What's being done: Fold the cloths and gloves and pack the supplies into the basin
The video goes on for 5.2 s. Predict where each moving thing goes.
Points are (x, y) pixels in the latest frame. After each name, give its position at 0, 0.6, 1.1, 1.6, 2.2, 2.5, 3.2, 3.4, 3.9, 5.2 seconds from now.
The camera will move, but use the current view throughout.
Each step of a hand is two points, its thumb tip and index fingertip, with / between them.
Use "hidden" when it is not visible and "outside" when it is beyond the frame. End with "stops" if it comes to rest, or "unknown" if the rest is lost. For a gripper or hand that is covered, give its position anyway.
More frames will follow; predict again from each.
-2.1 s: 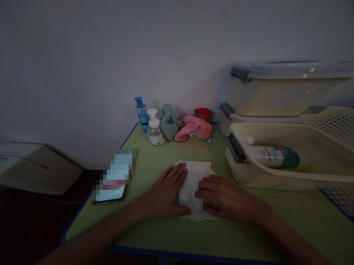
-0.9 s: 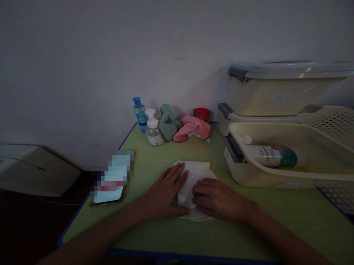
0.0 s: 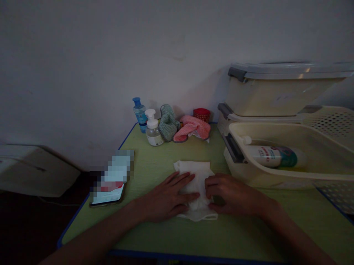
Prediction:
left hand: (187, 208)/(199, 196) (187, 209)/(199, 196) (187, 209)/(199, 195) (187, 209)/(199, 196) (187, 209)/(199, 195) (187, 208)/(199, 195) (191, 197)/(199, 186) (198, 204)/(205, 192) (209, 209)/(203, 203) (202, 204)/(211, 195)
right hand: (212, 206)/(211, 203) (215, 200)/(212, 206) (214, 202)/(212, 206) (219, 190)/(214, 188) (221, 179)/(213, 179) (224, 174)/(211, 171) (219, 181)/(209, 181) (218, 181)/(210, 181) (218, 180)/(213, 184) (220, 178)/(213, 179)

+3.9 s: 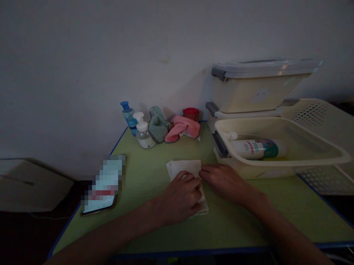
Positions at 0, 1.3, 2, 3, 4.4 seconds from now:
left hand: (201, 204)/(195, 199) (193, 200)/(202, 191) (195, 202)/(201, 190) (185, 171)/(188, 167) (190, 163)/(187, 161)
right hand: (208, 176)/(204, 180) (210, 173)/(204, 175) (195, 165)/(188, 164) (192, 169)/(192, 169) (185, 199)/(169, 200)

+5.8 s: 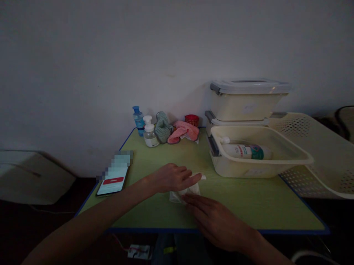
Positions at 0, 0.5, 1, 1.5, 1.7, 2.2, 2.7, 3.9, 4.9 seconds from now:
left hand: (188, 178)/(199, 176) (188, 193)/(186, 194) (188, 196)/(184, 199) (175, 197)/(176, 195) (173, 199)/(175, 197) (169, 209)/(175, 205) (178, 186)/(182, 176) (180, 202)/(183, 181) (181, 217)/(184, 191)
right hand: (198, 219)/(183, 207) (188, 225)/(182, 218) (202, 210)/(195, 207) (207, 201)/(199, 198) (204, 203)/(197, 201) (205, 205)/(197, 207) (189, 189)/(182, 178) (189, 198)/(182, 181) (188, 213)/(181, 189)

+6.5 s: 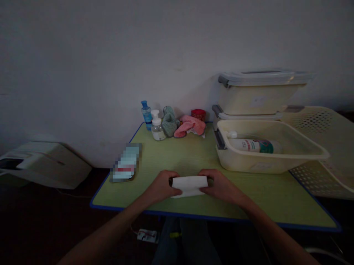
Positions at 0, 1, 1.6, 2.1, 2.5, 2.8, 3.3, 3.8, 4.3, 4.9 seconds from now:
white disposable gloves: (190, 185) (187, 174) (186, 172) (187, 173) (187, 174) (187, 173) (187, 174) stops
left hand: (179, 191)/(179, 186) (170, 176)/(180, 176) (182, 180)/(185, 170) (181, 169)/(184, 162) (182, 168)/(186, 163) (182, 161)/(186, 164) (179, 163)/(184, 165) (176, 165)/(183, 166) (176, 166)/(184, 167) (176, 167)/(182, 165)
right hand: (204, 188)/(198, 185) (201, 172)/(191, 175) (192, 175)/(187, 168) (189, 167)/(186, 161) (189, 167)/(185, 162) (189, 162)/(185, 164) (190, 163)/(188, 165) (191, 165)/(188, 167) (194, 168)/(185, 168) (197, 182)/(188, 176)

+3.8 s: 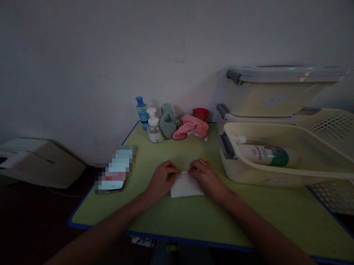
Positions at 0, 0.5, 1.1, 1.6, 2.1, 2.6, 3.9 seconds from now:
white disposable gloves: (186, 185) (186, 184) (183, 186) (186, 190) (187, 191) (187, 190) (189, 176)
left hand: (174, 173)/(182, 175) (174, 174)/(183, 176) (174, 176)/(181, 174) (177, 195)/(179, 175) (178, 196)/(182, 196) (176, 205)/(183, 190) (185, 170)/(177, 176)
right hand: (192, 173)/(187, 176) (195, 178)/(185, 177) (198, 196)/(188, 188) (199, 187)/(193, 186) (201, 191)/(192, 187) (198, 202)/(192, 201) (197, 173)/(199, 181)

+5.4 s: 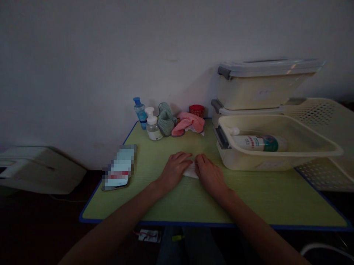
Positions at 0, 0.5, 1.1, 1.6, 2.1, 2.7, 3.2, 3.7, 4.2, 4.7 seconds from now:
white disposable gloves: (191, 169) (189, 170) (190, 168) (190, 160) (189, 160) (190, 160) (191, 161) (188, 166) (189, 167) (192, 166)
left hand: (187, 164)/(192, 164) (183, 167)/(191, 160) (189, 176)/(192, 161) (191, 160)/(193, 165) (191, 161)/(194, 162) (192, 164)/(194, 163) (193, 165)/(194, 168) (195, 174)/(199, 172) (196, 173)/(199, 174) unknown
right hand: (198, 164)/(195, 163) (195, 166)/(190, 166) (201, 173)/(196, 172) (194, 145)/(193, 142) (189, 153)/(181, 153) (188, 151)/(180, 153) (188, 151)/(182, 155) (183, 157)/(175, 163) (187, 153)/(177, 159) (190, 154)/(188, 168)

